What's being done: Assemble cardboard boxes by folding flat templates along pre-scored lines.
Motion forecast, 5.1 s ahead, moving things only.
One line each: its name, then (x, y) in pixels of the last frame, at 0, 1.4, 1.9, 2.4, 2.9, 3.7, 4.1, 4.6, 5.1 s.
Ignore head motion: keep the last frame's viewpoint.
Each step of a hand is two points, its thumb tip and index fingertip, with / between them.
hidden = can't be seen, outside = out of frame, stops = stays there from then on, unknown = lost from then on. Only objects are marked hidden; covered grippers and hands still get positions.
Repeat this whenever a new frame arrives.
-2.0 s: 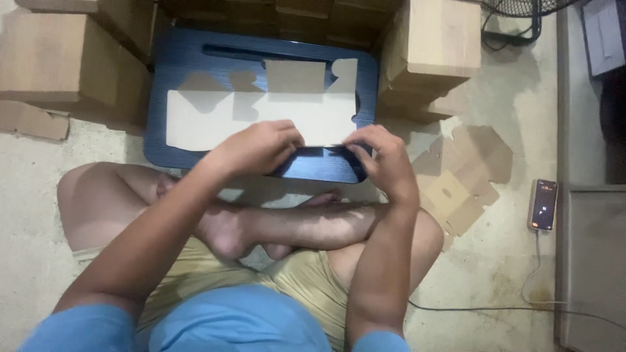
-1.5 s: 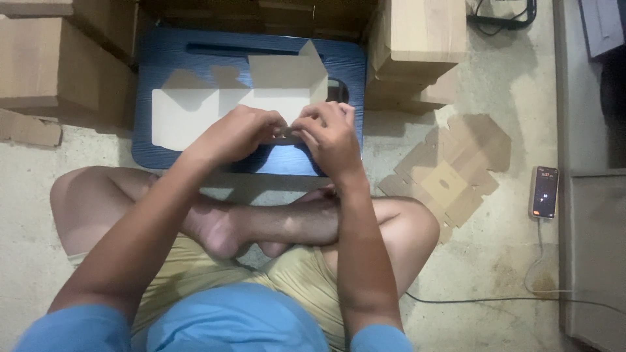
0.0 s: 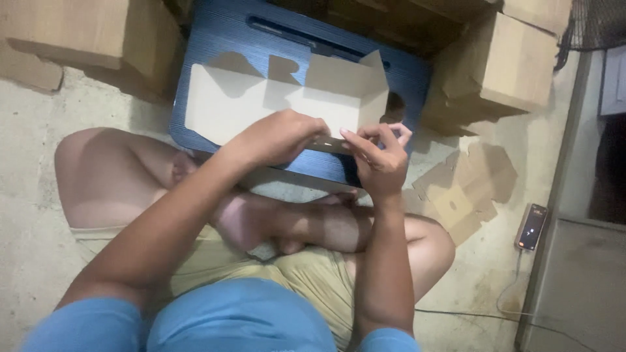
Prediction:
wood-patterned cardboard box: (323, 110) (325, 102) (325, 100) (328, 98) (332, 97) (311, 108) (305, 110) (318, 100) (324, 96)
left hand: (316, 136)/(326, 137) (318, 131)/(320, 132) (274, 163)/(283, 118) (315, 129)/(304, 130) (323, 130)/(319, 133) (326, 155)/(324, 130) (309, 174)/(307, 149) (288, 134)/(296, 132) (306, 131)/(314, 125)
right hand: (346, 138)/(345, 133) (339, 132)/(343, 141) (340, 135)/(338, 136) (340, 137)/(337, 138) (343, 137)/(340, 137) (364, 138)/(349, 132) (323, 138)/(316, 134) (340, 127)/(337, 131) (333, 125)/(333, 130)

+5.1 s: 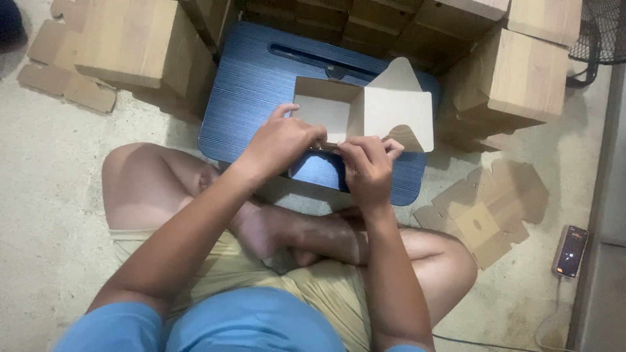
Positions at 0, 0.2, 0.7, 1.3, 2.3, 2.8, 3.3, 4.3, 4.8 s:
wood-patterned cardboard box: (331, 114) (328, 112) (326, 113) (329, 111) (333, 114) (328, 115) (329, 115) (286, 106) (329, 182)
left hand: (312, 146)/(319, 141) (312, 147)/(323, 141) (312, 146)/(317, 142) (314, 143)/(317, 140) (299, 162)/(300, 155) (312, 146)/(307, 143) (317, 145)/(311, 144) (305, 148)/(251, 75) (313, 230)/(323, 147)
right hand: (340, 143)/(339, 148) (336, 138)/(336, 145) (336, 138)/(333, 144) (328, 136)/(328, 142) (335, 145)/(331, 148) (336, 145)/(333, 151) (331, 143)/(329, 148) (361, 154)/(386, 129) (360, 177)/(368, 176)

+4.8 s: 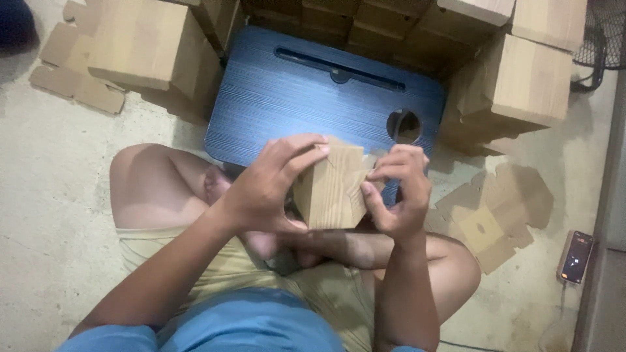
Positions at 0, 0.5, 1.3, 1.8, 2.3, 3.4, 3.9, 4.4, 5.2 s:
wood-patterned cardboard box: (333, 184) (339, 192) (326, 172) (320, 164) (322, 173) (320, 171) (326, 174) (333, 180) (326, 175)
left hand: (316, 231)/(327, 149) (329, 236)/(339, 164) (296, 172)/(304, 124) (308, 172)/(268, 109) (339, 217)/(318, 159) (317, 218)/(315, 132) (316, 223)/(319, 136) (322, 232)/(329, 145) (320, 228)/(316, 134)
right hand: (364, 179)/(371, 178) (363, 198)/(370, 198) (371, 245)/(395, 169) (362, 166)/(371, 146) (363, 163)/(362, 149) (351, 190)/(334, 179) (352, 183)/(345, 177) (349, 187)/(351, 176) (370, 215)/(368, 162)

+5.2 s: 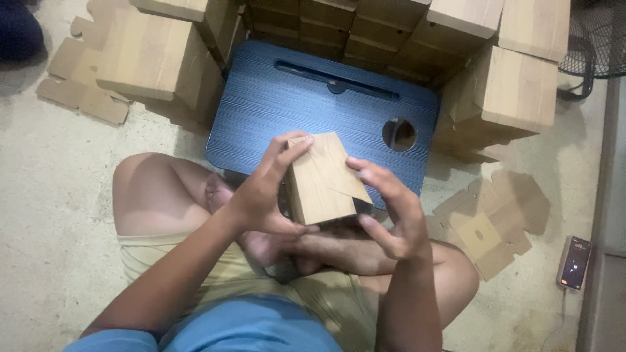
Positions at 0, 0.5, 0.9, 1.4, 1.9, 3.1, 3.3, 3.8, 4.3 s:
wood-patterned cardboard box: (323, 179) (329, 181) (338, 184) (363, 181) (569, 135) hidden hidden hidden hidden
flat cardboard box template: (486, 222) (486, 222) (486, 222) (486, 222) (486, 222) (486, 222) (486, 222) (479, 208) (481, 221)
left hand: (317, 231)/(313, 140) (328, 237)/(322, 142) (338, 238)/(327, 145) (354, 238)/(337, 150) (341, 154)/(343, 129) (341, 156)/(342, 141) stops
right hand: (365, 217)/(363, 166) (416, 206)/(364, 135) (401, 190)/(353, 137) (401, 220)/(400, 155) (548, 149)/(597, 144) (551, 206)/(555, 218) (496, 229)/(525, 245) (479, 240)/(515, 259) (513, 265)/(518, 268)

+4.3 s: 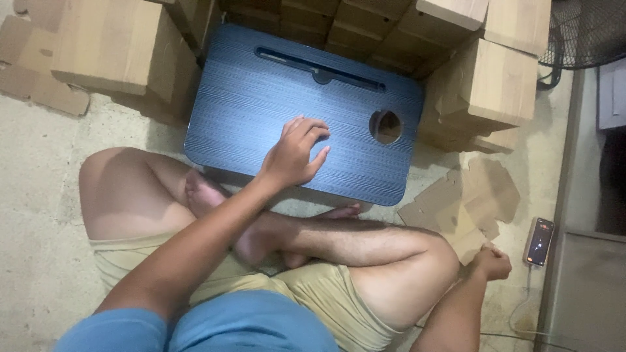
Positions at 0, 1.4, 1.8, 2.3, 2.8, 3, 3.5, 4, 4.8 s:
flat cardboard box template: (462, 210) (463, 216) (464, 220) (463, 219) (471, 228) (478, 231) (454, 226) (290, 171) (276, 175)
blue lap desk: (304, 114) (301, 148) (301, 145) (296, 142) (296, 139) (297, 140) (296, 142) (297, 147) (297, 147)
left hand: (328, 150)/(328, 137) (305, 205)/(329, 192) (301, 210)/(329, 193) (294, 210)/(326, 189) (298, 199)/(327, 185) (292, 191)/(328, 186) (299, 210)/(313, 179) (208, 159)/(230, 153) (314, 207)/(326, 163)
right hand: (486, 247)/(491, 250) (484, 257)/(490, 257) (491, 255)/(500, 256) (485, 254)/(494, 260) (500, 251)/(508, 259) (516, 259)/(525, 258) (399, 254)/(401, 252) (306, 220)/(292, 207) (347, 190)/(379, 161)

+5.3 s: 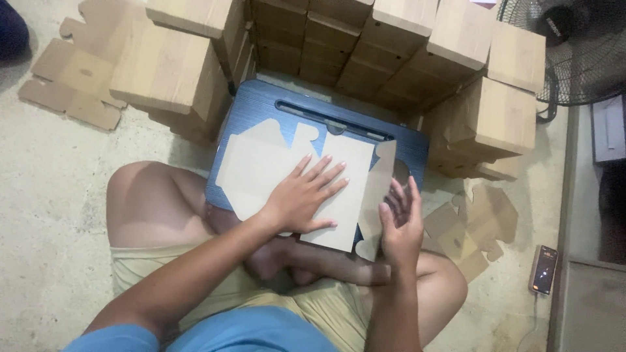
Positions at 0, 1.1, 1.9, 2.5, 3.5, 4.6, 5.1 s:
flat cardboard box template: (311, 184) (300, 181) (300, 183) (341, 192) (317, 185) stops
left hand: (338, 226)/(349, 181) (337, 216)/(349, 177) (334, 206)/(347, 171) (321, 222)/(334, 191) (309, 177)/(302, 139) (325, 200)/(328, 167) (324, 202)/(330, 168)
right hand: (379, 205)/(410, 177) (324, 217)/(349, 185) (319, 236)/(357, 192) (419, 230)/(424, 222) (306, 227)/(325, 201) (321, 185)/(350, 160) (325, 225)/(346, 196)

